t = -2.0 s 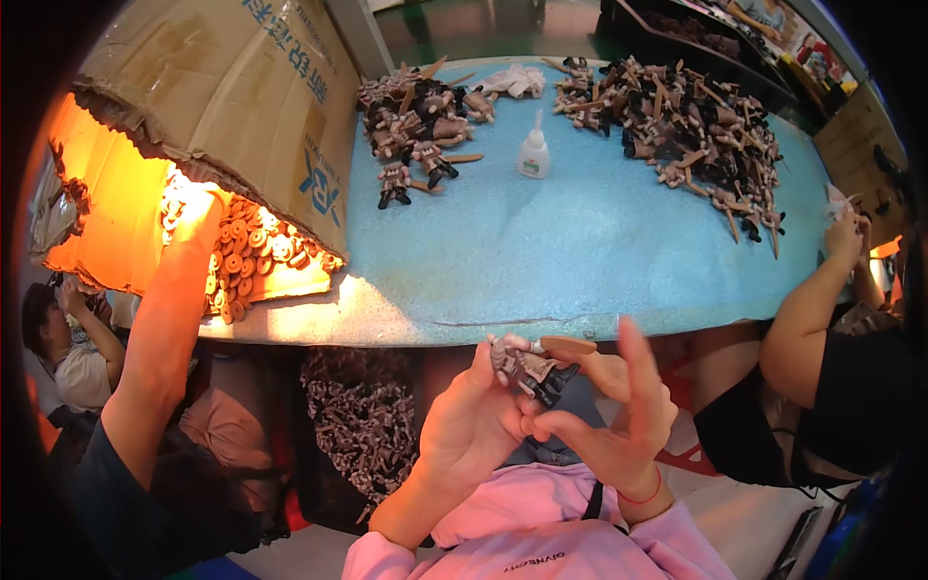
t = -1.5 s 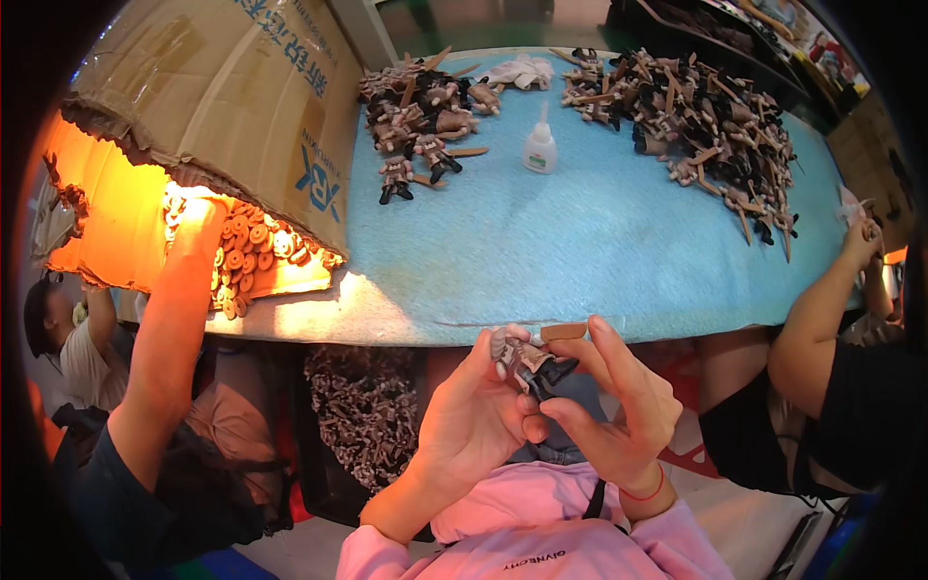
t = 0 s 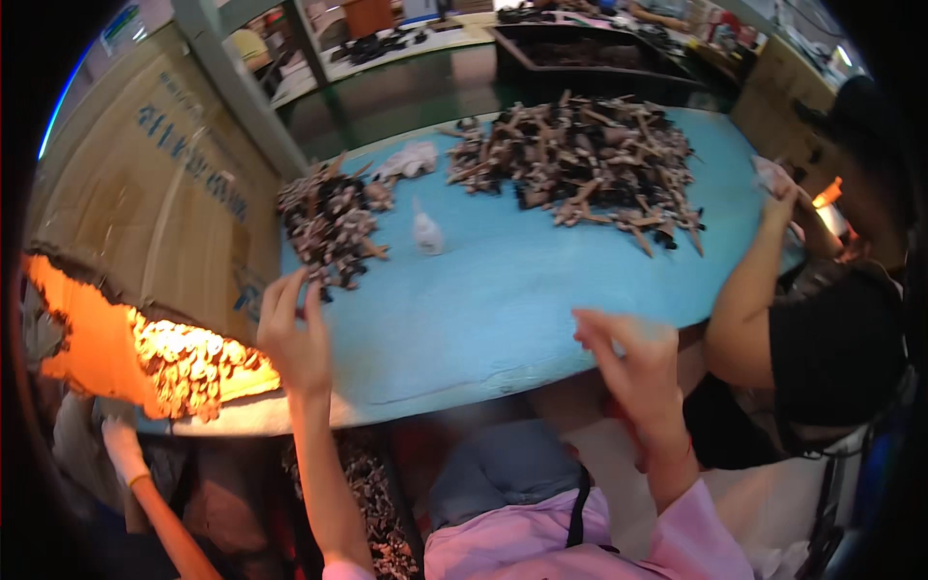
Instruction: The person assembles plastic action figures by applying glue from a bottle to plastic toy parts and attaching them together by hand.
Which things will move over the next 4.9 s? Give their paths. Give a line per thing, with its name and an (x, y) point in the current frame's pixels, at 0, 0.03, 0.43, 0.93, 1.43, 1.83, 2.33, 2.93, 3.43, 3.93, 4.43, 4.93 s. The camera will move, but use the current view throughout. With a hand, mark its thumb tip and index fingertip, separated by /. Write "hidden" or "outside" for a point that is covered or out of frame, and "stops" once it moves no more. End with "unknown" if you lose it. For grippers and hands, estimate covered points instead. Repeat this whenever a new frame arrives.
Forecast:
plastic action figure with sword: hidden hidden (586, 202) (551, 247) (395, 418) (392, 446) (414, 450) (399, 463) (397, 463) (400, 459) (399, 469) (405, 472)
white glue bottle with long nozzle: (428, 233) (428, 233) (428, 233) (428, 233) (428, 233) (444, 230) (495, 426) (498, 517) (470, 520) (472, 511) (494, 490) (495, 503)
left hand: (311, 282)/(305, 265) (310, 300)/(305, 281) (371, 401)/(371, 385) (460, 413)/(451, 379) (410, 421)/(414, 401) (411, 451)/(404, 432) (427, 455)/(404, 439) (407, 464)/(375, 460) (407, 463)/(375, 460) (411, 459)/(379, 455) (408, 464)/(379, 459) (420, 466)/(383, 467)
right hand: (587, 339)/(584, 321) (593, 313)/(590, 300) (581, 175)/(569, 151) (553, 270)/(552, 231) (487, 312)/(482, 269) (449, 246)/(457, 216) (522, 422)/(533, 401) (503, 557)/(538, 490) (475, 537)/(501, 499) (474, 528)/(498, 493) (503, 516)/(536, 466) (490, 527)/(522, 487)

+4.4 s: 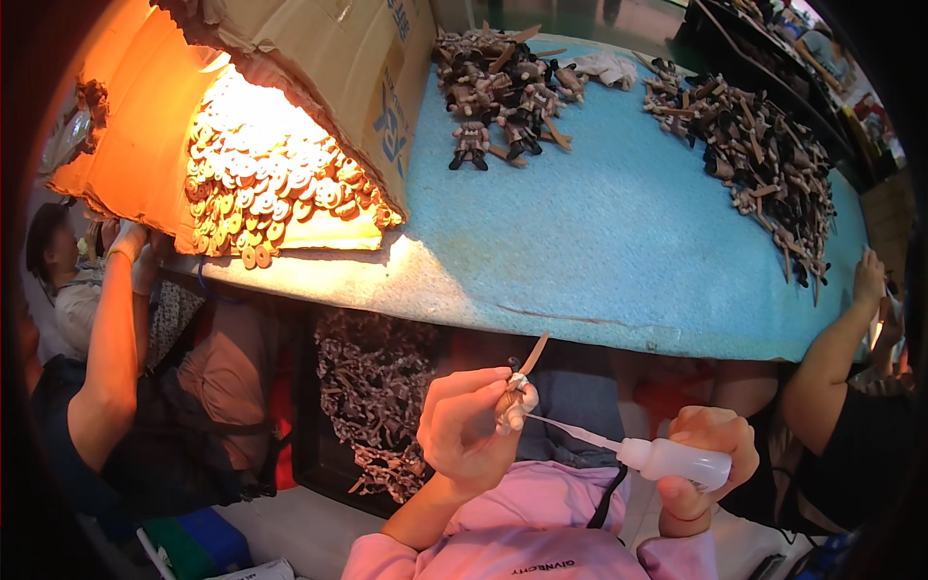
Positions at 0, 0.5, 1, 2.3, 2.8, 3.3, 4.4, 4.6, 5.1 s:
plastic action figure with sword: (512, 402) (516, 406) (513, 406) (514, 406) (513, 406) (513, 407) (506, 390) (486, 378) (461, 393)
white glue bottle with long nozzle: (677, 464) (670, 479) (671, 479) (650, 495) (665, 486) (661, 479) (724, 349) (706, 257) (668, 175)
left hand: (521, 397)/(496, 383) (529, 402)/(499, 396) (531, 403)/(502, 392) (536, 409)/(505, 394) (539, 412)/(508, 393) (538, 411)/(511, 393) (531, 404)/(503, 388) (511, 396)/(483, 375) (481, 409)/(459, 394)
right hand: (644, 492)/(684, 444) (619, 502)/(669, 464) (623, 500)/(673, 463) (598, 539)/(646, 479) (614, 523)/(657, 472) (614, 504)/(656, 465) (733, 366)/(709, 338) (698, 262)/(694, 238) (665, 195)/(678, 166)

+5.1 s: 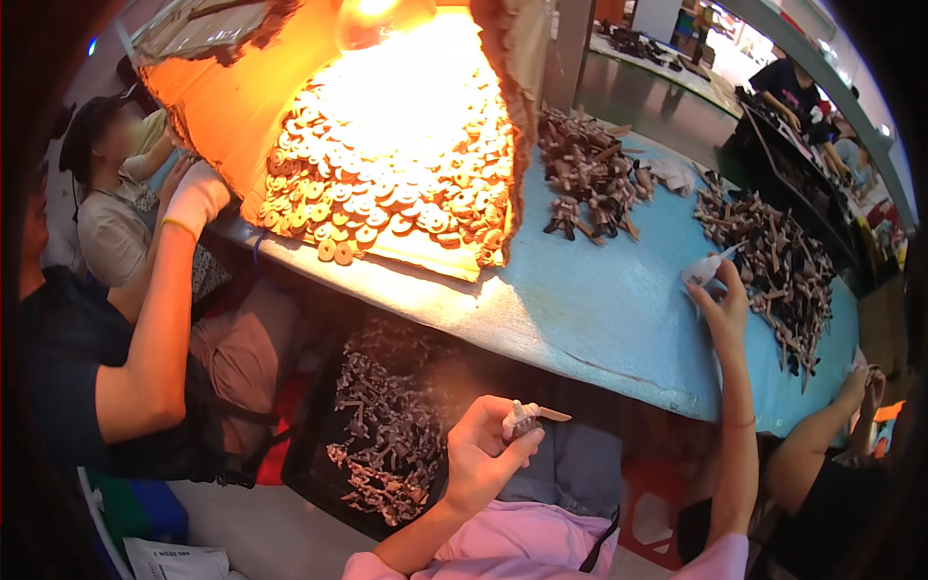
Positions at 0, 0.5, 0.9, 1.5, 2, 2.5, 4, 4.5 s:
plastic action figure with sword: (522, 420) (468, 434) (425, 443) (431, 435) (521, 422) (551, 416) (564, 406) (565, 412)
small round brown plastic part: hidden hidden hidden hidden (639, 338) (651, 323) (595, 420) (591, 418)
left hand: (535, 437)/(521, 421) (482, 450)/(470, 438) (440, 456)/(430, 444) (444, 450)/(431, 436) (525, 441)/(520, 417) (556, 432)/(550, 409) (555, 413)/(556, 399) (555, 417)/(558, 405)
right hand: (697, 288)/(711, 266) (483, 250)/(468, 240) (421, 126)/(421, 126) (411, 195)/(420, 194) (647, 337)/(639, 314) (687, 326)/(688, 313) (605, 424)/(602, 400) (597, 425)/(601, 404)

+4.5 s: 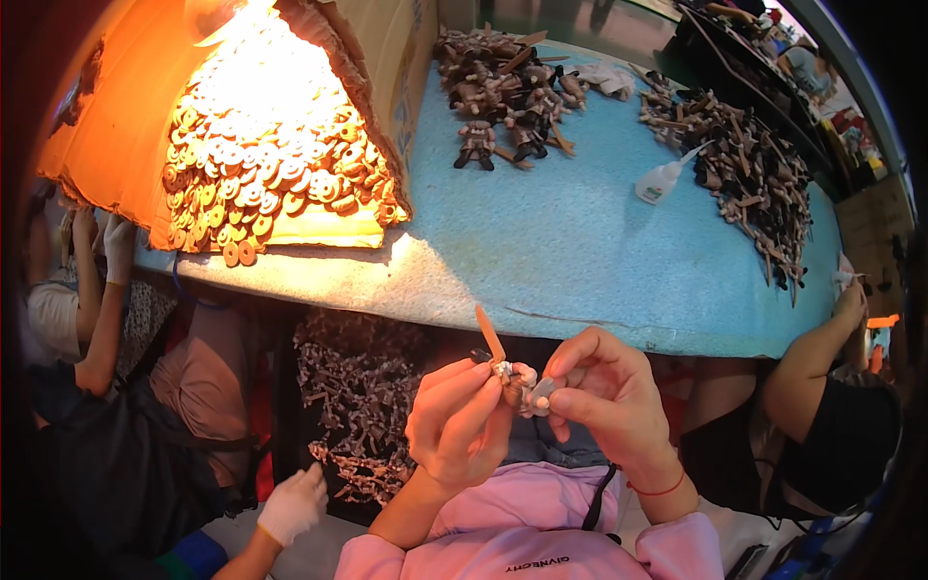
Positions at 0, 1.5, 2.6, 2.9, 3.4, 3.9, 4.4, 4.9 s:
plastic action figure with sword: (513, 384) (547, 411) (580, 414) (575, 409) (586, 414) (589, 418) (585, 399) (576, 402)
small round brown plastic part: (542, 393) (546, 425) (575, 422) (570, 417) (582, 424) (584, 429) (583, 404) (580, 416)
left hand: (506, 388)/(499, 382) (515, 411)/(530, 398) (554, 442)/(575, 394) (550, 434)/(571, 386) (554, 441)/(585, 391) (559, 445)/(592, 396) (560, 432)/(588, 373) (566, 437)/(573, 359)
right hand: (552, 399)/(554, 371) (576, 438)/(562, 374) (598, 429)/(582, 372) (587, 425)/(574, 360) (603, 439)/(591, 354) (602, 445)/(591, 358) (599, 412)/(602, 305) (611, 409)/(618, 333)

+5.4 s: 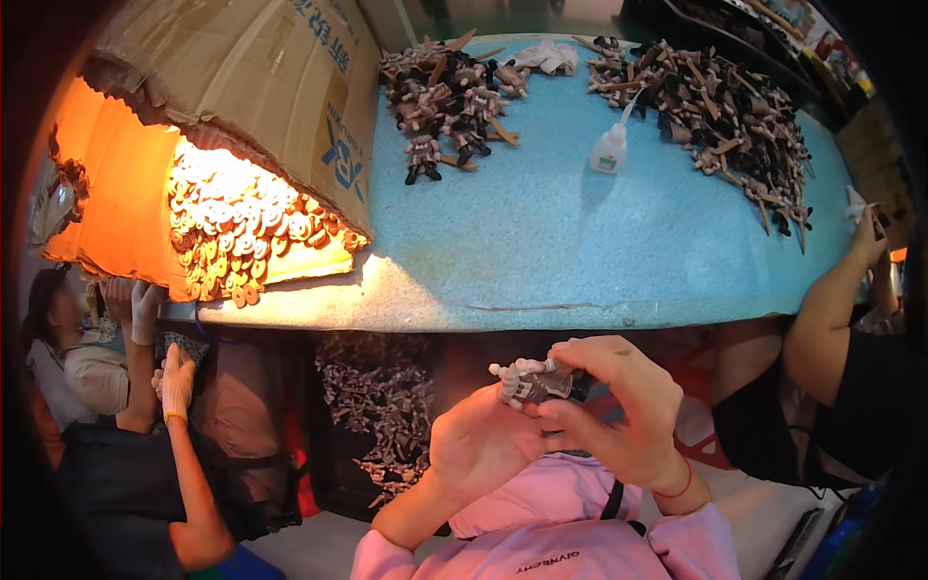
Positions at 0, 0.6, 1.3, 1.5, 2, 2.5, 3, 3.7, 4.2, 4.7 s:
plastic action figure with sword: (538, 383) (556, 382) (546, 392) (546, 390) (554, 393) (556, 403) (563, 402) (570, 404) (573, 416) (560, 408)
small round brown plastic part: (512, 386) (530, 377) (526, 384) (527, 382) hidden hidden hidden (549, 409) (555, 417) (552, 416)
left hand: (476, 389)/(542, 375) (487, 387)/(523, 369) (519, 399)/(519, 374) (518, 393)/(520, 369) (529, 398)/(536, 377) (529, 396)/(539, 385) (534, 411)/(537, 387) (512, 414)/(484, 350) (539, 436)/(587, 410) (573, 443)/(551, 379)
right hand: (545, 406)/(561, 348) (566, 399)/(585, 367) (562, 413)/(571, 390) (562, 413)/(568, 389) (568, 415)/(571, 399) (574, 424)/(569, 413) (569, 420)/(576, 405) (567, 429)/(585, 413) (571, 434)/(595, 420) (578, 443)/(587, 339)

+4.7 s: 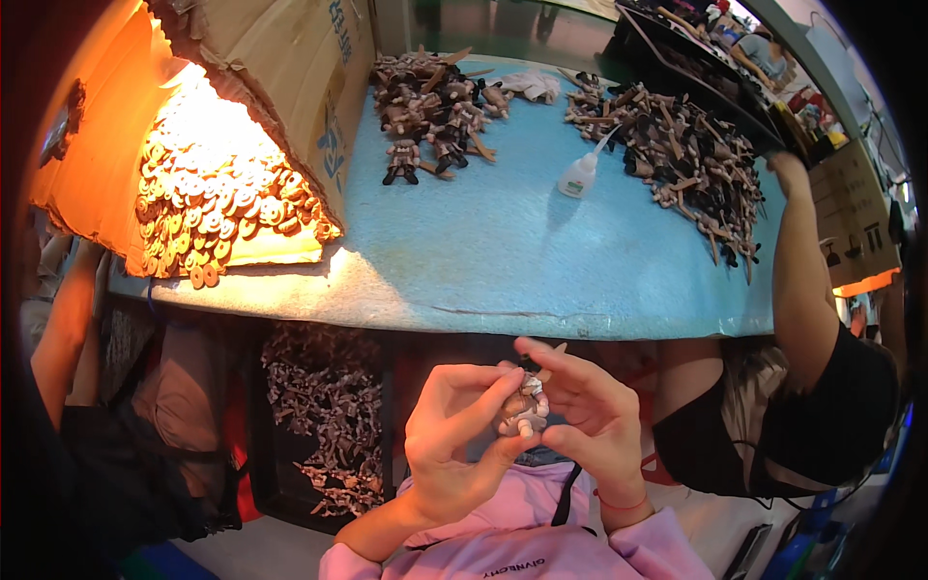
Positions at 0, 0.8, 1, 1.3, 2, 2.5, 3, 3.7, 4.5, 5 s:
plastic action figure with sword: (525, 405) (532, 410) (531, 416) (539, 421) (515, 387) (527, 393) (533, 405) (533, 404) (543, 427) (560, 423)
small round brown plastic part: (518, 412) (535, 422) (532, 428) (539, 434) (498, 373) (512, 377) hidden hidden (539, 433) (559, 427)
left hand: (537, 438)/(518, 377) (531, 443)/(530, 390) (531, 447)/(534, 401) (541, 457)/(533, 406) (461, 380)/(517, 369) (461, 356)/(536, 396) (496, 362)/(541, 394) (505, 376)/(543, 408) (559, 460)/(540, 398) (558, 446)/(553, 402)
right hand: (543, 438)/(551, 342) (546, 433)/(529, 372) (543, 442)/(527, 375) (554, 455)/(531, 373) (527, 424)/(553, 357) (557, 399)/(566, 382) (562, 393)/(574, 406) (560, 398)/(564, 396) (547, 453)/(543, 391) (568, 450)/(558, 399)

